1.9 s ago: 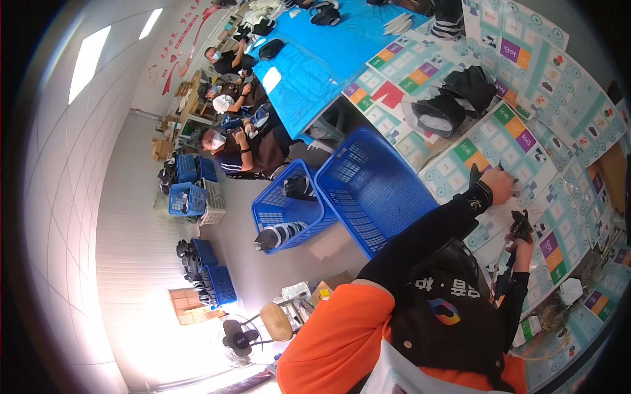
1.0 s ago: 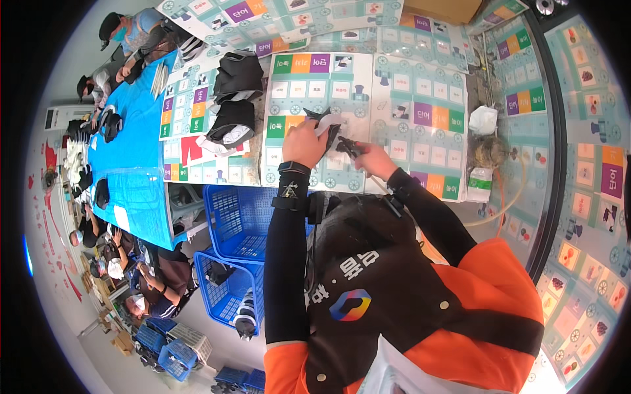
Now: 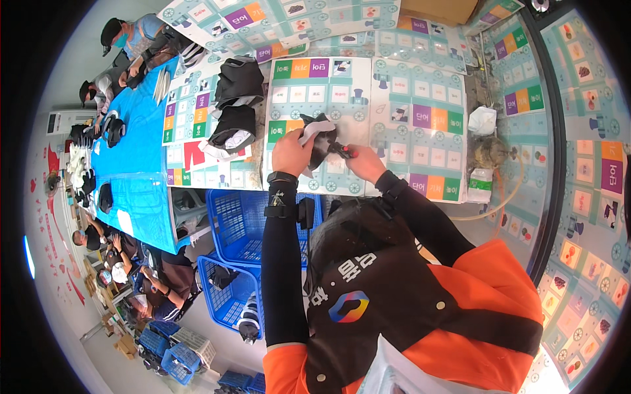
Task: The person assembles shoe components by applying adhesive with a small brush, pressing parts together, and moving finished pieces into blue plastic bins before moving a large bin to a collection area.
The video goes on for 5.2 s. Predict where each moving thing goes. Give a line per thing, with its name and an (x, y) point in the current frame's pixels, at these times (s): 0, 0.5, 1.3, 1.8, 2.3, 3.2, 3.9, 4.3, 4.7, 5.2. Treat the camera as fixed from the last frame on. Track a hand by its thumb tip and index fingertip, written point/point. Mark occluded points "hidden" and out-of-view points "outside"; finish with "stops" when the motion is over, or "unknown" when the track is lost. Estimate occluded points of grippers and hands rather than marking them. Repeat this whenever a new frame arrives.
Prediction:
adhesive spray gun with hoses: (340, 151) (343, 154) (348, 150) (350, 149) (341, 165) (391, 134) (395, 144) stops
black and gray shoe upper: (318, 141) (318, 142) (322, 139) (323, 138) (318, 135) (121, 111) stops
black and gray shoe upper: (233, 131) (233, 131) (233, 131) (233, 131) (233, 131) (226, 131) (316, 182) (322, 184) (330, 182) (304, 155)
left hand: (314, 136)/(304, 134) (312, 140)/(301, 135) (319, 135)/(311, 132) (323, 131)/(314, 128) (319, 132)/(310, 129) (232, 132)/(226, 119) (299, 178)/(293, 165) (304, 182)/(302, 176) (303, 164)/(311, 165) (275, 172)/(267, 154)
right hand: (349, 156)/(347, 156) (349, 161)/(345, 161) (357, 155)/(355, 152) (360, 157)/(359, 155) (350, 171)/(347, 166) (380, 153)/(377, 146) (316, 166)/(312, 155) (327, 164)/(328, 163) (323, 160)/(324, 153) (350, 134)/(350, 124)

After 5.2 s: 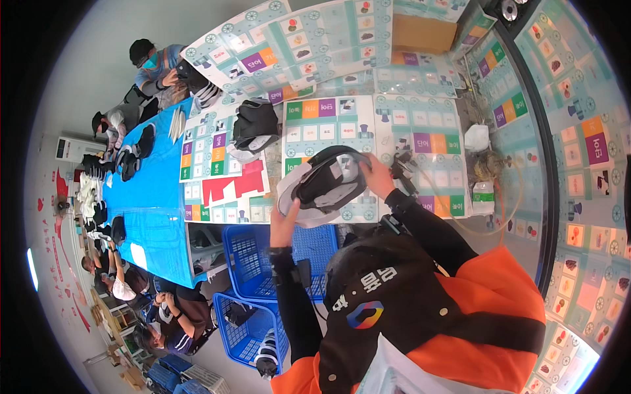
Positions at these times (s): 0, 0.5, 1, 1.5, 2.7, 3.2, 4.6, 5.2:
adhesive spray gun with hoses: (403, 168) (408, 163) (372, 178) (372, 176) (365, 184) (371, 171) (410, 158) (404, 163)
black and gray shoe upper: (325, 183) (348, 163) (348, 164) (348, 166) (343, 166) (345, 164) (186, 198) (145, 160)
left hand: (300, 198)/(292, 183) (340, 161)/(336, 155) (346, 159)/(342, 152) (344, 161)/(338, 152) (337, 163)/(333, 154) (342, 158)/(337, 151) (204, 215)/(205, 215) (275, 113)/(269, 97)
right hand: (364, 163)/(364, 154) (408, 178)/(411, 168) (374, 187)/(372, 182) (373, 180)/(373, 181) (369, 190)/(369, 188) (375, 176)/(374, 176) (415, 173)/(417, 160) (432, 208)/(432, 201)

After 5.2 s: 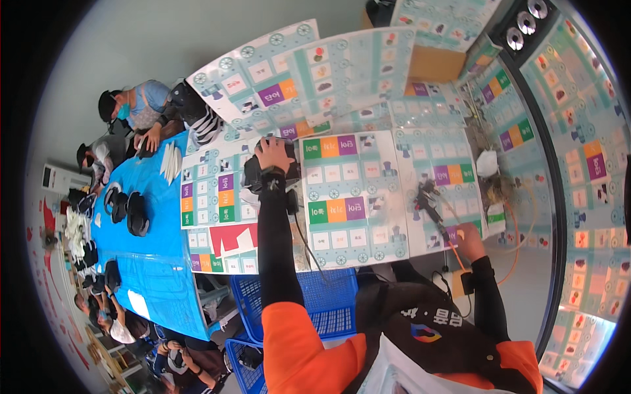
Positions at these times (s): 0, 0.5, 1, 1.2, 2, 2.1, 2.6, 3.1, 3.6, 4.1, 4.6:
adhesive spray gun with hoses: (428, 200) (428, 200) (428, 200) (428, 200) (428, 200) (428, 200) (427, 194) (429, 197) (413, 219) stops
black and gray shoe upper: (270, 167) (300, 206) (368, 257) (370, 259) (376, 260) (379, 250) (389, 220) (403, 216) (407, 217) (410, 218) (413, 220)
left hand: (290, 158)/(282, 139) (264, 192)/(264, 182) (349, 252)/(339, 241) (347, 249)/(342, 246) (344, 231)/(351, 225) (344, 227)/(344, 217) (371, 221)/(362, 210) (386, 218)/(379, 209) (387, 215)/(381, 207) (385, 219)/(380, 205) (383, 220)/(376, 211)
right hand: (458, 238)/(457, 231) (409, 215)/(408, 182) (367, 231)/(364, 226) (369, 232)/(368, 228) (374, 243)/(359, 227) (378, 228)/(366, 216) (417, 212)/(419, 202) (426, 207)/(426, 200) (415, 224)/(412, 223) stops

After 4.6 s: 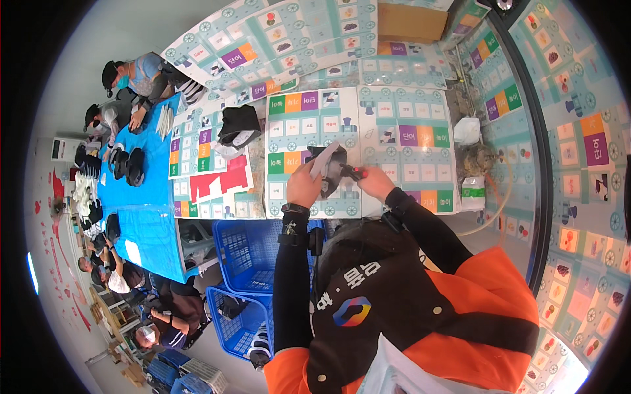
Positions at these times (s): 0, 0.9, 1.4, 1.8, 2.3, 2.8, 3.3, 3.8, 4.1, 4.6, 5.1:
adhesive spray gun with hoses: (353, 173) (358, 169) (360, 168) (363, 170) (387, 165) (391, 158) stops
black and gray shoe upper: (329, 168) (333, 164) (338, 162) (335, 163) (293, 174) (117, 211) stops
black and gray shoe upper: (239, 129) (239, 129) (239, 129) (239, 129) (239, 129) (239, 129) (241, 130) (305, 195) (309, 201) (324, 197) (319, 172)
left hand: (320, 170)/(315, 161) (325, 160)/(324, 149) (329, 156)/(328, 146) (328, 159)/(326, 148) (288, 175)/(286, 184) (236, 158)/(214, 142) (226, 126)/(228, 117) (293, 199)/(288, 190) (291, 202)/(291, 200) (296, 170)/(304, 166) (289, 169)/(285, 161)
right hand: (357, 178)/(358, 179) (363, 177)/(360, 173) (366, 173)/(365, 170) (369, 176)/(369, 175) (390, 171)/(392, 167) (407, 180)/(405, 171) (407, 195)/(405, 189) (318, 180)/(318, 176) (317, 186)/(318, 183) (320, 177)/(307, 161) (354, 170)/(360, 151)

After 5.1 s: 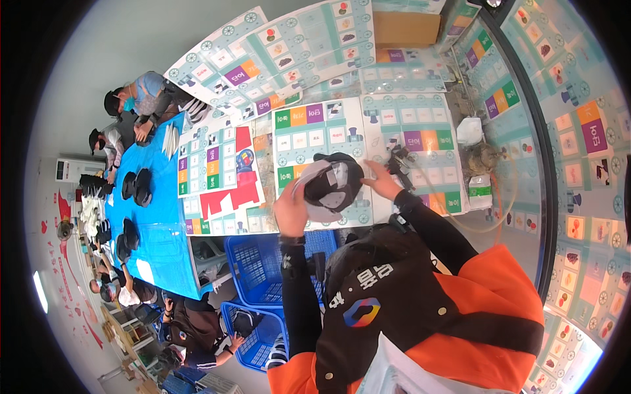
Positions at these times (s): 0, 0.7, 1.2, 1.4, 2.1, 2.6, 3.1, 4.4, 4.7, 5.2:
adhesive spray gun with hoses: (397, 164) (385, 170) (368, 184) (367, 183) (361, 188) (360, 192) (366, 183) (366, 189) (360, 197) (403, 171)
black and gray shoe upper: (329, 185) (341, 178) (344, 178) (343, 179) (341, 180) (342, 180) (342, 179) (343, 178) (339, 177) (211, 216)
left hand: (300, 185)/(296, 177) (329, 169)/(326, 167) (332, 169)/(330, 166) (331, 170)/(327, 167) (327, 174)/(324, 171) (327, 175)/(324, 172) (329, 174)/(325, 170) (331, 173)/(327, 170) (326, 174)/(324, 171) (210, 262)/(208, 253)
right hand: (362, 180)/(366, 161) (388, 180)/(385, 176) (373, 187)/(374, 189) (371, 186)/(372, 187) (365, 191)/(366, 191) (369, 196)/(367, 197) (372, 189)/(370, 186) (375, 194)/(373, 192) (367, 203)/(365, 200) (401, 173)/(398, 160)

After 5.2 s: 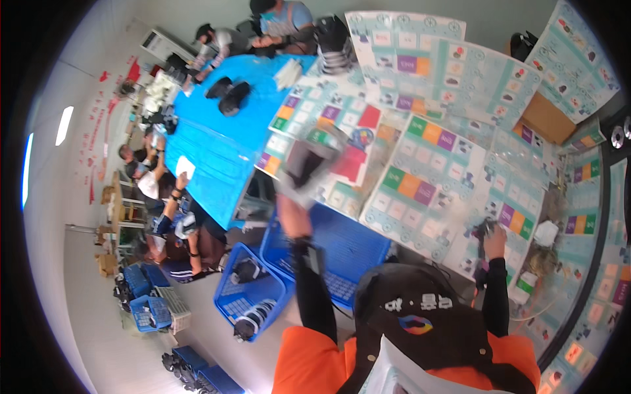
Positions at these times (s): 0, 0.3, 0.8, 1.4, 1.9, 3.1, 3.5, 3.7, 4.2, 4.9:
black and gray shoe upper: (312, 164) (230, 99) stops
large blue plastic crate: (325, 251) (325, 251) (325, 251) (306, 249) (295, 257) (304, 276) (300, 289) (295, 291) (275, 316) (210, 372)
left hand: (281, 203)/(282, 194) (266, 211)/(264, 209) (378, 331)/(379, 331) (364, 294)/(371, 293) (355, 302)/(358, 301) (317, 314)/(317, 320) (322, 333)/(323, 341) (322, 340)/(323, 347) (317, 357)/(312, 364) outside
right hand: (481, 233)/(486, 222) (456, 215)/(455, 208) (388, 256)/(388, 254) (415, 267)/(413, 268) (392, 239)/(395, 240) (396, 234)/(405, 232) (402, 236)/(411, 234) (404, 239)/(411, 236) (389, 258)/(400, 258) (282, 301)/(291, 301)

